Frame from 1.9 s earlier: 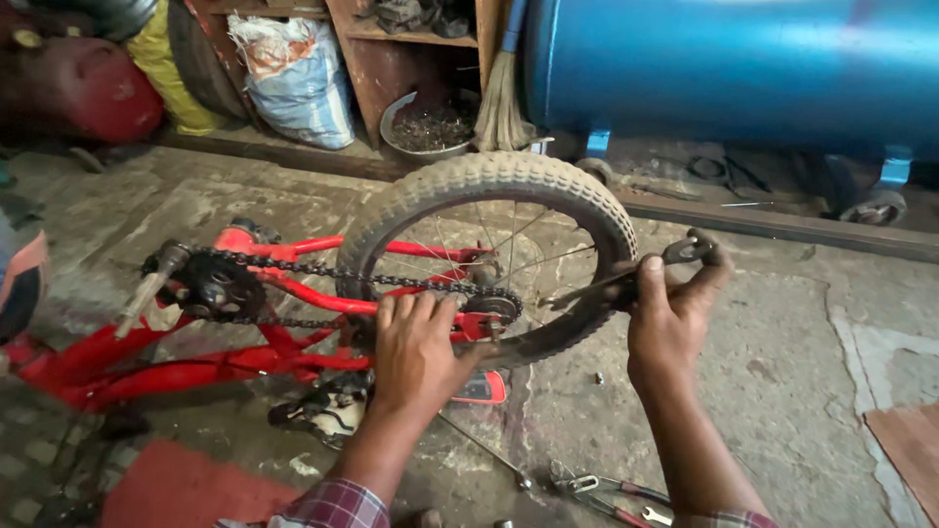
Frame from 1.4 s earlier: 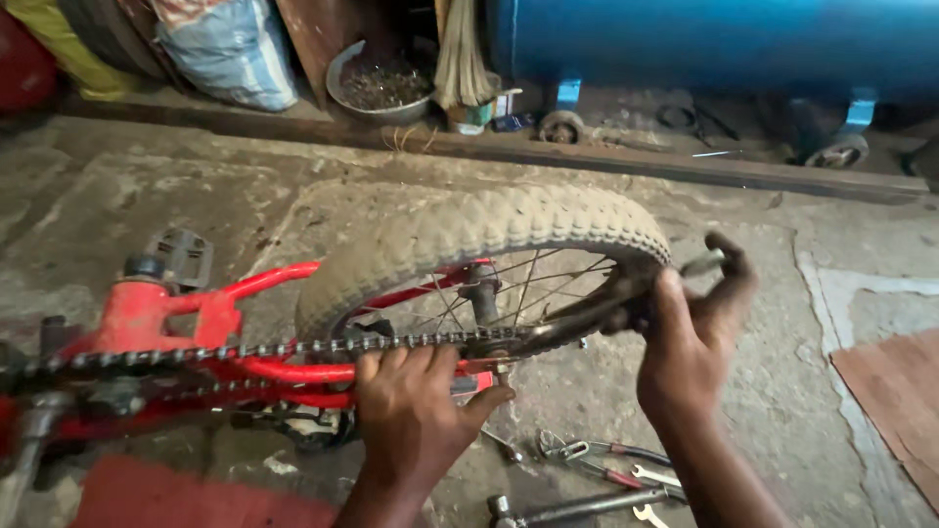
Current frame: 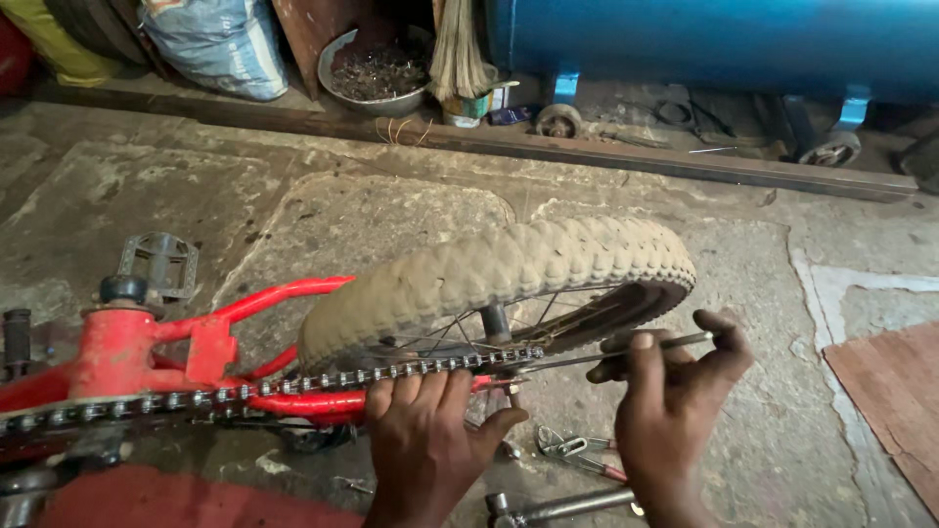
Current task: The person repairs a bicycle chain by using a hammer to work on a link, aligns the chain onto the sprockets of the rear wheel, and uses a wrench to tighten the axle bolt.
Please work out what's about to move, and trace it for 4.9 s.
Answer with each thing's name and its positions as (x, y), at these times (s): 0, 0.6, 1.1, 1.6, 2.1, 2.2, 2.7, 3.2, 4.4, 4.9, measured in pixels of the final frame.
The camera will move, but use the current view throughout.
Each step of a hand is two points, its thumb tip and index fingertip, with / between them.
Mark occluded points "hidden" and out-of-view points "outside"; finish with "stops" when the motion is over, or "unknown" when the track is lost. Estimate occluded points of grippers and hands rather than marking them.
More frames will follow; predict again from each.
red bicycle: (176, 381) (177, 381) (177, 377) (177, 380) (171, 377) (171, 379) (172, 374) (182, 372) (145, 406) (141, 417)
open-ended wrench: (616, 353) (609, 358) (588, 361) (629, 344) (597, 357) (633, 343) (639, 349) (678, 331) (596, 418) (596, 418)
long ring spanner: (481, 434) (481, 434) (481, 434) (481, 434) (481, 434) (481, 434) (481, 434) (481, 434) (465, 449) (537, 437)
left hand: (524, 412)/(462, 401) (524, 416)/(463, 397) (524, 413)/(462, 397) (526, 413)/(460, 400) (522, 413)/(458, 390) (523, 411)/(460, 390) (524, 409)/(460, 379) (525, 408)/(459, 380) (497, 403)/(440, 359) (439, 427)/(421, 347)
right hand: (645, 340)/(694, 319) (637, 346)/(645, 335) (618, 344)/(638, 330) (648, 324)/(697, 300) (628, 334)/(643, 327) (661, 321)/(688, 310) (606, 330)/(661, 308) (687, 306)/(717, 287) (487, 443)/(490, 433) (570, 424)/(558, 419)

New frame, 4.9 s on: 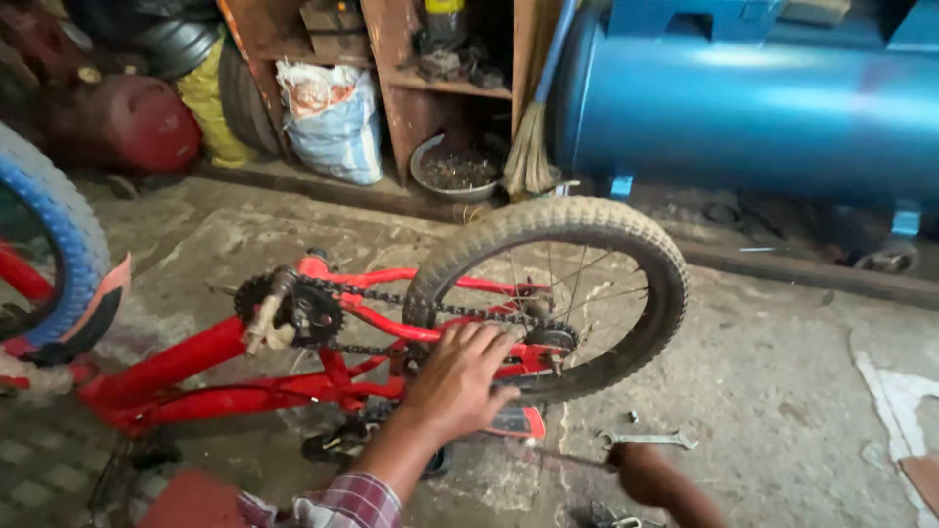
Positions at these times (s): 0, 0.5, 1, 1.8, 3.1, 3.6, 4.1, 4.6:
long ring spanner: (594, 463) (703, 346) (650, 356) (577, 314) (603, 357) (589, 365) (589, 362) (675, 348)
left hand: (519, 390)/(509, 326) (456, 356)/(389, 254) (461, 341)/(412, 304) (463, 343)/(416, 313) (462, 340)/(412, 308) (460, 343)/(410, 312) stops
right hand: (627, 468)/(615, 463) (707, 379)/(693, 369) (654, 370)/(649, 365) (612, 327)/(599, 310) (589, 369)/(599, 347) (561, 343)/(564, 353) (569, 341)/(567, 364) (627, 358)/(628, 353)

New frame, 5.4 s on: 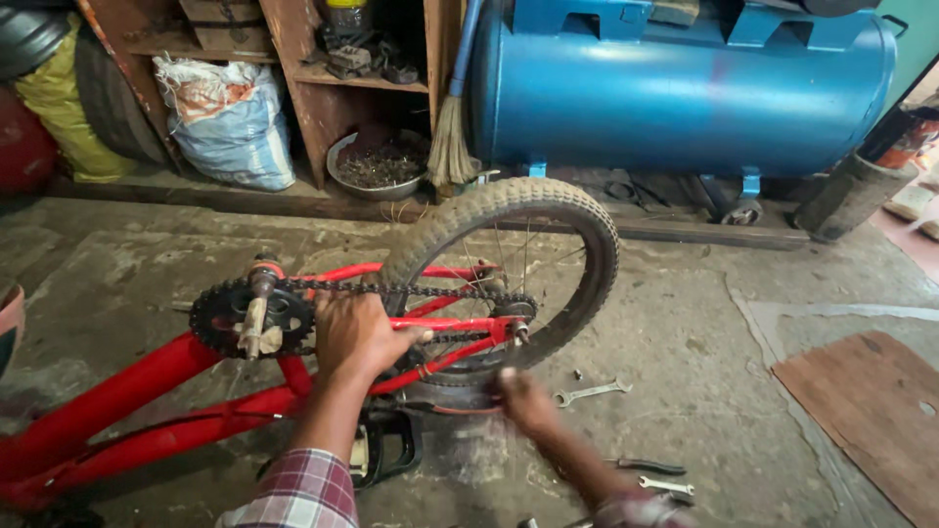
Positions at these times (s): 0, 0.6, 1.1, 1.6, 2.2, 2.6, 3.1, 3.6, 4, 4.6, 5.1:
long ring spanner: (509, 374) (500, 295) (578, 344) (486, 380) (572, 274) (494, 380) (579, 278) (525, 272) (577, 322) (573, 278) (578, 279)
right hand: (503, 363)/(489, 373) (501, 310)/(485, 295) (566, 352)/(576, 351) (491, 380)/(481, 367) (553, 315)/(553, 310) (506, 368)/(493, 367) (556, 318)/(554, 312) (533, 324)/(527, 312) (552, 331)/(556, 324) (548, 328)/(540, 319) (550, 319)/(553, 313)

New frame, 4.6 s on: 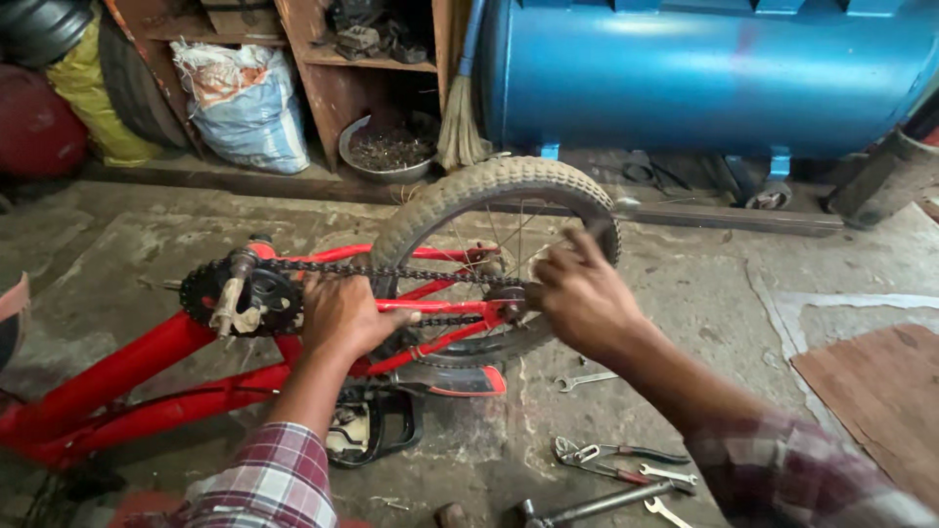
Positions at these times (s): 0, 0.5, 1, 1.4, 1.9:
long ring spanner: (572, 257) (576, 258) (572, 296) (526, 301) (522, 307)
left hand: (418, 319)/(366, 302) (419, 319)/(369, 301) (415, 315)/(361, 289) (345, 277)/(311, 246) (154, 329)/(130, 345)
right hand: (544, 308)/(536, 299) (546, 299)/(549, 292) (546, 304)/(548, 303) (512, 308)/(522, 318) (508, 319)/(522, 323)

